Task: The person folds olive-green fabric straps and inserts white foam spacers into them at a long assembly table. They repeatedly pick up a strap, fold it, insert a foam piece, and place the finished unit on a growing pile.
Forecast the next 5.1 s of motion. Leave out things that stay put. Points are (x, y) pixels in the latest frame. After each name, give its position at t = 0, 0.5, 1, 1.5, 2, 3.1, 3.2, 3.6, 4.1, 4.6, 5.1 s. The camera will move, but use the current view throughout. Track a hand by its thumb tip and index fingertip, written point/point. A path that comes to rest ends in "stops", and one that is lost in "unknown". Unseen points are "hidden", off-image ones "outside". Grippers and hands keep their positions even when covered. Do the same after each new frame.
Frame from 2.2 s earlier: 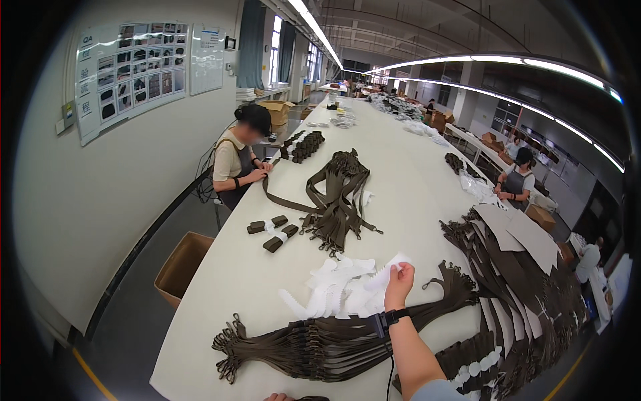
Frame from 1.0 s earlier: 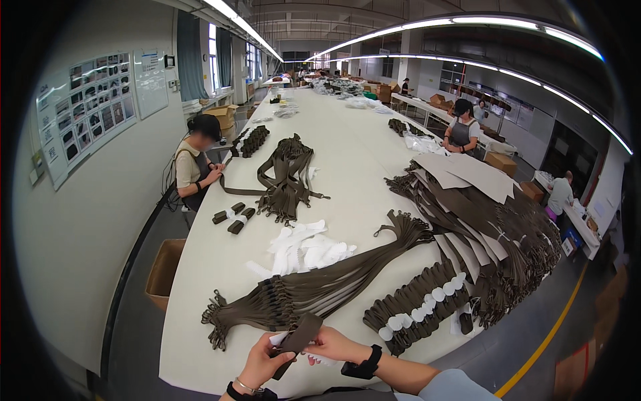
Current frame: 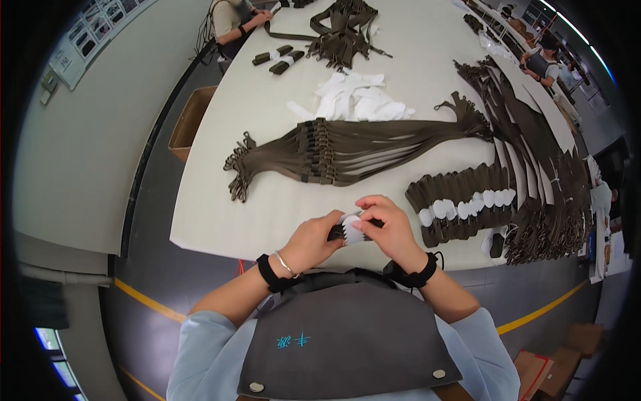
olive-green fabric strap: (343, 232) (342, 241) (338, 249) (360, 249) (349, 245) (363, 240) (366, 237) (426, 215) (481, 205) stops
white foam strip: (353, 230) (354, 240) (347, 238) (351, 246) (349, 241) (354, 233) (357, 232) (427, 217) (481, 210) (479, 205) (481, 202)
left hand: (343, 243)/(342, 221) (345, 255)/(347, 222) (351, 254)/(347, 226) (346, 252)/(348, 238) (344, 253)/(341, 242) (355, 223)/(352, 223) (358, 222)/(355, 219) (327, 230)/(324, 213) (300, 254)/(300, 220) (302, 250)/(301, 224) (301, 227)/(295, 214)
right hand: (355, 224)/(362, 222) (355, 230)/(364, 233) (353, 230)/(361, 229) (354, 229)/(357, 229) (352, 234)/(351, 226) (355, 247)/(361, 240) (358, 244)/(364, 238) (422, 227)/(428, 226) (478, 216)/(487, 214) (474, 214)/(488, 202) (474, 209)/(484, 199)

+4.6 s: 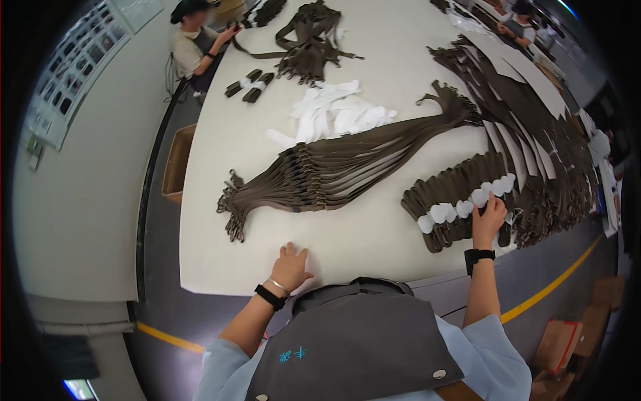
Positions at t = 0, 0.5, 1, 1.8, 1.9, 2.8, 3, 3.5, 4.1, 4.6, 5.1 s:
olive-green strap with metal buckle: hidden hidden hidden (313, 207) (313, 210) (310, 223) (317, 269) (322, 248) (338, 254) (340, 263) (334, 256)
left hand: (308, 276)/(302, 250) (303, 255)/(295, 242) (271, 222)/(266, 205) (292, 219)/(290, 213) (293, 218)/(291, 215) (266, 251)/(264, 212) (235, 293)/(230, 253) (286, 285)/(297, 298) (335, 272)/(328, 288) (324, 280)/(328, 292) (309, 271)/(326, 280)
right hand: (476, 208)/(489, 193) (475, 202)/(485, 190) (487, 200)/(500, 187) (340, 222)/(333, 209) (339, 220)/(331, 206) (362, 189)/(342, 173) (396, 205)/(369, 188) (366, 215)/(340, 188) (358, 281)/(330, 236) (357, 285)/(331, 243) (355, 277)/(331, 230)

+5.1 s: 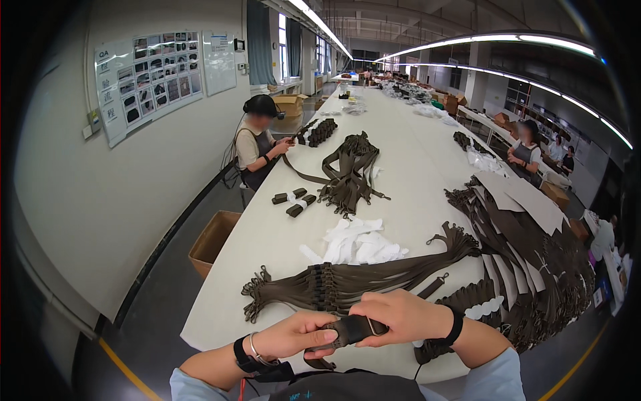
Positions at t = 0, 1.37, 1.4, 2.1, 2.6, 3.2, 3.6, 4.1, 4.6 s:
olive-green strap with metal buckle: (351, 330) (334, 284) (334, 284) (329, 286) (329, 287) (325, 292) (326, 300) (355, 267) (383, 266)
left hand: (335, 333)/(341, 346) (321, 266)/(336, 254) (319, 264)/(335, 253) (308, 262)/(324, 266) (315, 281)/(329, 289) (311, 277)/(318, 257) (309, 280)/(307, 262) (352, 321)/(356, 307) (362, 323)/(360, 322)
right hand: (361, 347)/(352, 315) (328, 317)/(323, 296) (327, 319)/(324, 297) (326, 315)/(329, 303) (323, 317)/(324, 309) (325, 319)/(322, 310) (322, 325)/(320, 312) (341, 289)/(340, 283) (367, 282)/(359, 280)

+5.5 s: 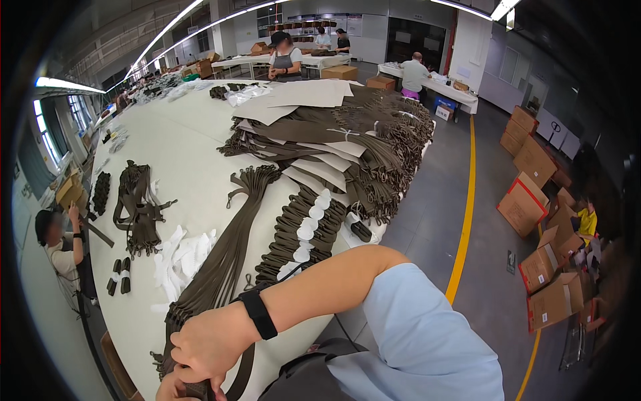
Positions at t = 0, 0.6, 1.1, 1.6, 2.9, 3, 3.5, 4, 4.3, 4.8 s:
olive-green strap with metal buckle: (203, 389) (217, 376) (219, 366) (215, 365) (150, 309) (146, 312) (151, 318) (130, 317) (136, 321) (149, 330)
left hand: (197, 395)/(211, 374) (219, 379)/(224, 368) (216, 372)/(229, 388) (215, 369)/(219, 374) (149, 331)/(151, 322) (140, 327)/(145, 317) (129, 299)/(139, 290) (99, 299)/(94, 289) (120, 319)/(109, 302) (120, 316)/(112, 300)
right hand: (212, 376)/(194, 359) (219, 350)/(214, 344) (225, 338)/(217, 331) (219, 332)/(210, 326) (173, 339)/(152, 325) (170, 339)/(151, 326) (161, 324)/(150, 324) (207, 363)/(184, 362) (170, 356)/(154, 320) (183, 365)/(176, 353)

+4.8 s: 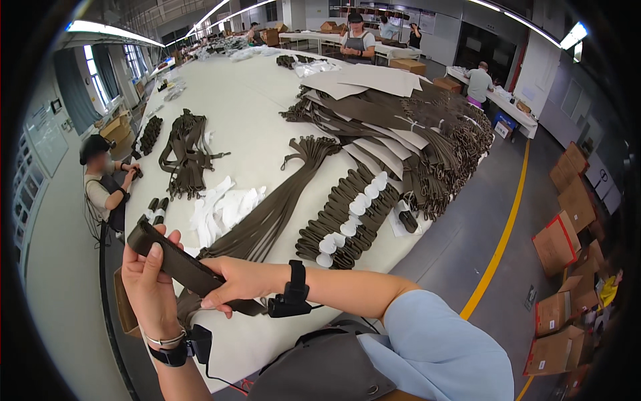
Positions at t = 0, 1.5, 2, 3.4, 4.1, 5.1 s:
olive-green strap with metal buckle: (180, 263) (229, 231) (202, 283) (201, 282) (208, 230) (265, 282)
left hand: (153, 243)/(149, 225) (256, 289)/(243, 287) (172, 248)/(177, 223) (154, 272)/(177, 238) (237, 290)/(246, 293) (252, 346)/(252, 339)
right hand: (205, 306)/(202, 293) (218, 261)/(213, 257) (216, 315)/(212, 300) (217, 314)/(221, 315) (205, 266)/(211, 269) (268, 293)/(276, 289)

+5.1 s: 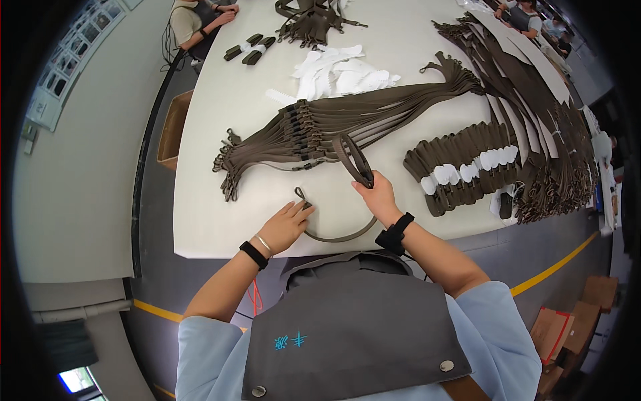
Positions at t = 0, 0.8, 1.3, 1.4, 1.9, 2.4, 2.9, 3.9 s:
olive-green strap with metal buckle: (357, 170) (329, 207) (337, 207) (340, 203) (342, 202) (311, 215) (312, 220) (308, 212)
left hand: (299, 229)/(304, 222) (314, 235)/(314, 231) (302, 242)/(297, 236) (300, 242)/(295, 236) (299, 240)/(296, 236) (298, 232)/(295, 229) (300, 232)/(292, 227) (295, 224)/(289, 208)
right hand: (353, 184)/(362, 184) (332, 217)/(344, 207) (346, 219)/(353, 207) (349, 215)/(356, 205) (345, 214)/(355, 203) (328, 224)/(333, 213) (332, 231)/(332, 218) (335, 214)/(328, 197)

